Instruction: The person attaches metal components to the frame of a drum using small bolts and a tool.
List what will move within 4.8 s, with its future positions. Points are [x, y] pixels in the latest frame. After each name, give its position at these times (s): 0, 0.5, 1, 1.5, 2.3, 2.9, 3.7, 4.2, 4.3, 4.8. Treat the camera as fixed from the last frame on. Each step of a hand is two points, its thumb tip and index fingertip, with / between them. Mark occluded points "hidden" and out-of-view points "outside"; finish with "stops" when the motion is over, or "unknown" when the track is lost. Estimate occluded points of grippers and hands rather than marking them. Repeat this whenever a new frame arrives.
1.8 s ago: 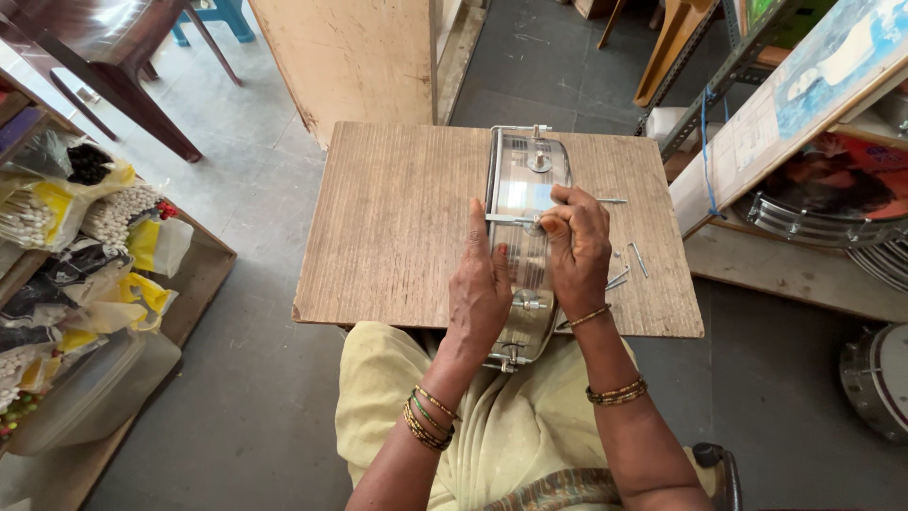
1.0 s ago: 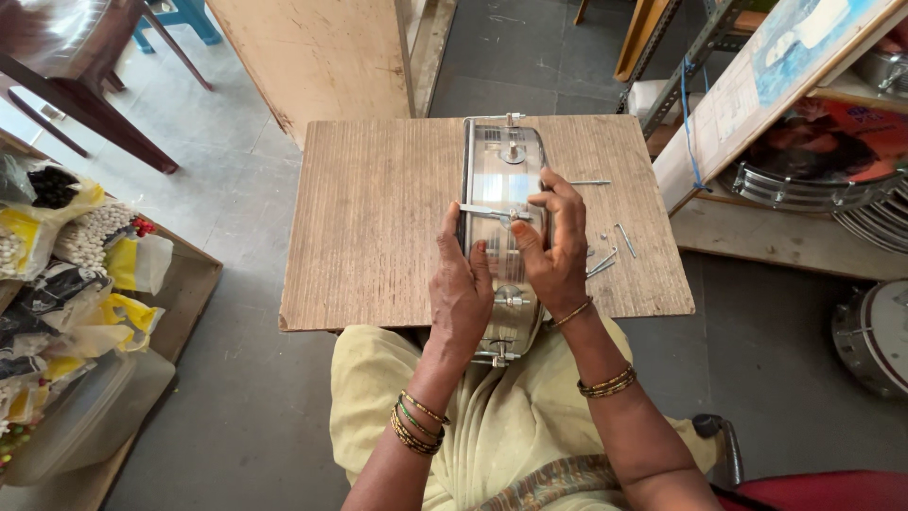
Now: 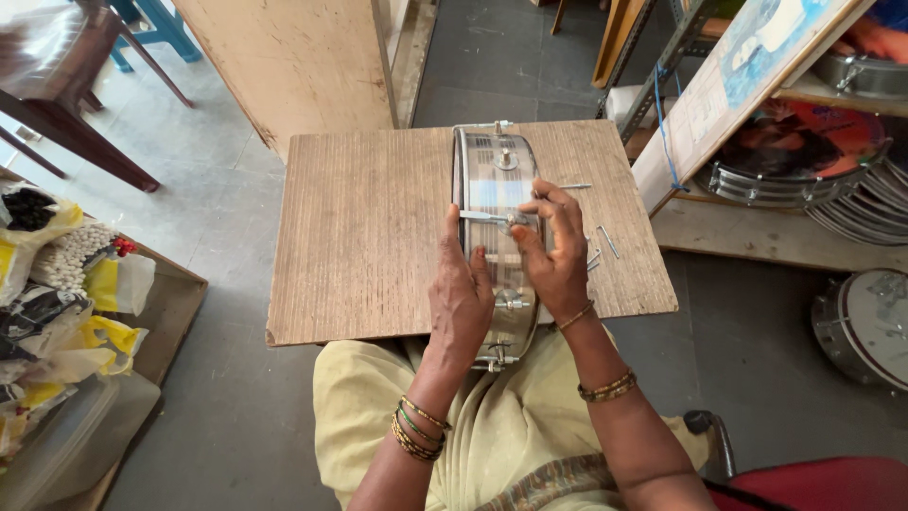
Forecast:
steel drum with colourful head: [497, 244] [500, 244] [504, 244] [505, 243] [502, 241] [495, 243] [483, 232] [490, 218] [496, 217] [491, 223]
small metal nut: [521, 220] [520, 224] [529, 223] [529, 221] [521, 220] [514, 219] [490, 221] [481, 223] stops
left hand: [480, 253]/[449, 210] [481, 252]/[455, 208] [487, 254]/[459, 206] [488, 254]/[462, 204] [479, 251]/[450, 207] [474, 251]/[445, 206] [452, 183]/[438, 161] [451, 174]/[446, 157] [455, 171]/[453, 153] [447, 176]/[442, 158]
right hand: [514, 223]/[523, 210] [518, 225]/[523, 213] [523, 229]/[537, 214] [528, 224]/[532, 215] [523, 217]/[524, 213] [513, 220]/[519, 211] [551, 239]/[547, 224] [590, 273]/[588, 265] [590, 269]/[589, 266] [574, 282]/[576, 276]

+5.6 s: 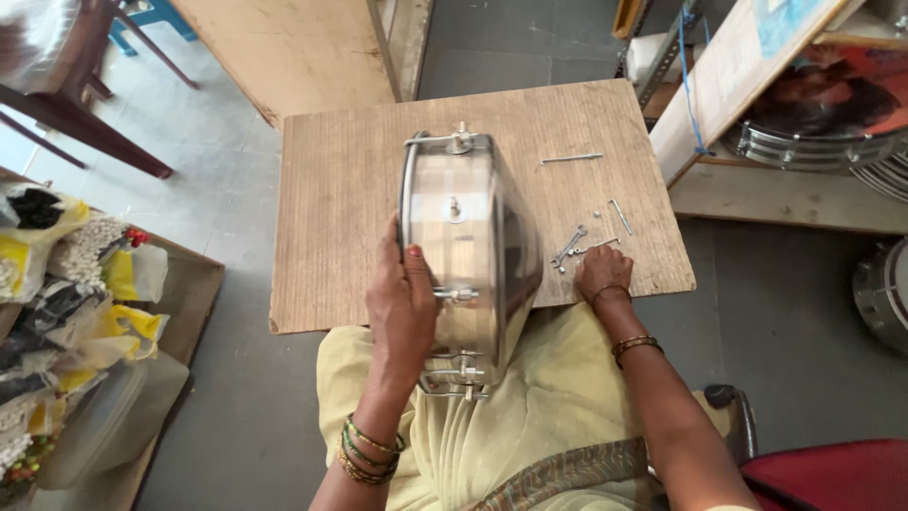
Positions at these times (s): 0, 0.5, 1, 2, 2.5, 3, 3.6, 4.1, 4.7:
steel drum with colourful head: [463, 261] [471, 277] [469, 290] [461, 304] [459, 275] [472, 262] [482, 257] [473, 279] [480, 292]
metal hook bolt: [604, 243] [618, 229] [443, 184] [455, 230] [439, 218] [446, 220] [452, 216] [449, 222] [465, 239]
small metal nut: [562, 270] [562, 270] [562, 270] [562, 270] [562, 270] [562, 270] [557, 269] [564, 237] [513, 235]
small metal nut: [468, 294] [482, 300] [486, 316] [484, 332] [481, 310] [483, 312] [489, 303] [484, 313] [497, 331]
left hand: [411, 250]/[395, 216] [424, 257]/[404, 221] [433, 270]/[410, 228] [436, 280]/[389, 233] [424, 272]/[391, 219] [428, 261]/[403, 206] [432, 249]/[407, 203] [428, 259]/[401, 210] [441, 276]/[412, 227]
right hand: [587, 267]/[592, 261] [615, 201]/[626, 184] [418, 155]/[406, 138] [437, 229]/[412, 219] [535, 215]/[526, 194] [596, 249]/[597, 241] [553, 273]/[562, 269] [565, 239]/[568, 233] [512, 241]/[515, 227]

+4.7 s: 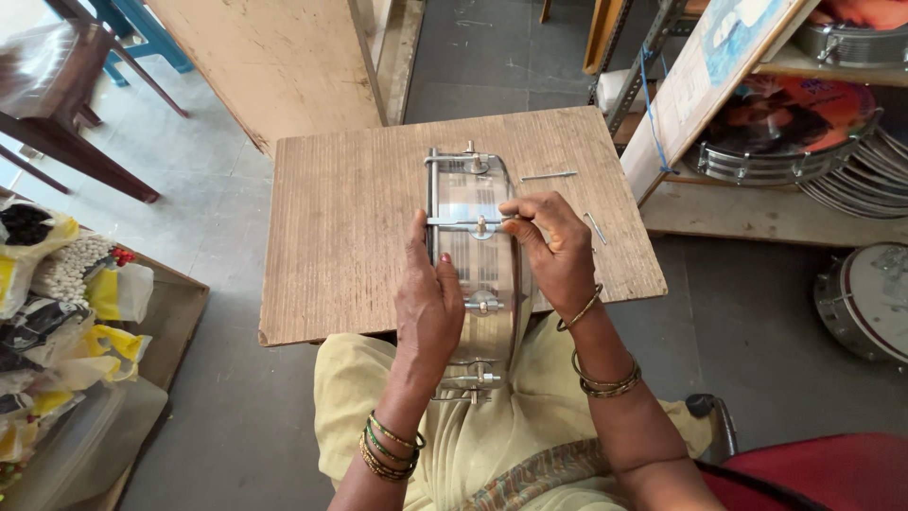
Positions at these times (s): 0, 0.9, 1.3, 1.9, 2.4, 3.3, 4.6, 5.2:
steel drum with colourful head: [477, 270] [474, 267] [476, 275] [466, 288] [456, 279] stops
metal hook bolt: [463, 221] [463, 222] [468, 254] [462, 304] [447, 278] [451, 274] [446, 266] [453, 271]
small metal nut: [505, 220] [500, 223] [506, 250] [499, 293] [479, 270] [479, 269] [478, 262] [484, 269]
small metal nut: [492, 305] [494, 306] [498, 340] [498, 379] [483, 356] [488, 353] stops
left hand: [441, 255]/[415, 210] [444, 258]/[416, 212] [448, 289]/[419, 244] [448, 341]/[412, 297] [433, 316]/[395, 270] [439, 313]/[399, 265] stops
right hand: [505, 223]/[508, 209] [505, 225]/[507, 216] [512, 249]/[508, 240] [505, 302]/[502, 289] [487, 272]/[496, 263] [493, 269]/[495, 262] [475, 221]/[501, 172] [508, 221]/[524, 172]

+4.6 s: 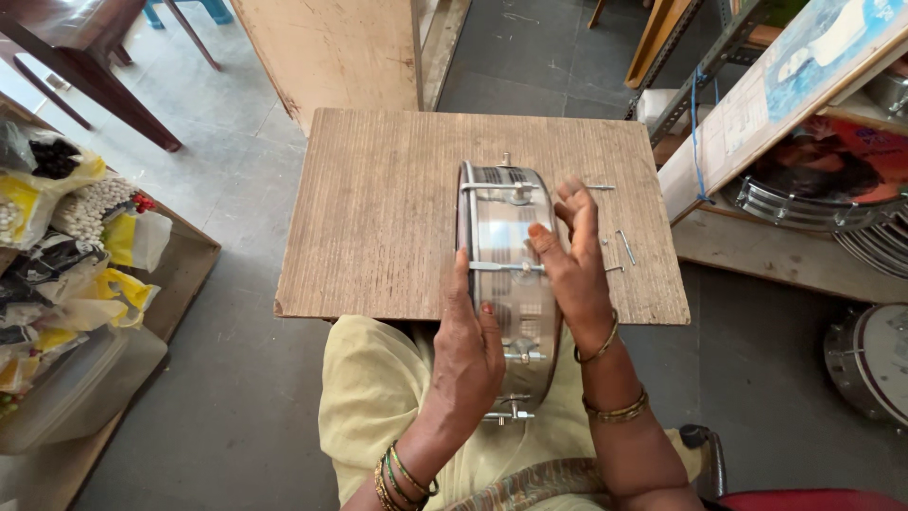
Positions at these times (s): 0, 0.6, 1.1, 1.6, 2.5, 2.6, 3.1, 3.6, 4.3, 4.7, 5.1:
steel drum with colourful head: [508, 284] [515, 285] [523, 277] [542, 271] [535, 262] [533, 262] [529, 255] [527, 278] [515, 282] stops
metal hook bolt: [504, 267] [512, 274] [513, 271] [501, 270] [503, 257] [501, 254] [506, 248] [520, 269] stops
small metal nut: [541, 268] [551, 278] [551, 274] [560, 276] [551, 261] [554, 258] [552, 251] [555, 274] stops
small metal nut: [535, 356] [540, 361] [547, 359] [535, 363] [537, 350] [534, 346] [541, 338] [550, 361] [543, 362] stops
left hand: [484, 307]/[454, 251] [488, 310]/[461, 254] [497, 307]/[471, 254] [487, 306]/[461, 257] [489, 294]/[465, 241] [489, 291]/[464, 239] [494, 288]/[467, 235] [500, 304]/[473, 249] stops
right hand: [536, 224]/[569, 177] [572, 229]/[594, 180] [563, 251]/[565, 226] [551, 283]/[561, 268] [545, 271]/[563, 248] [557, 267]/[566, 245] [552, 254]/[560, 242] [559, 277]/[564, 268] [550, 274]/[551, 265] [548, 274]/[554, 259] [549, 275]/[554, 267]

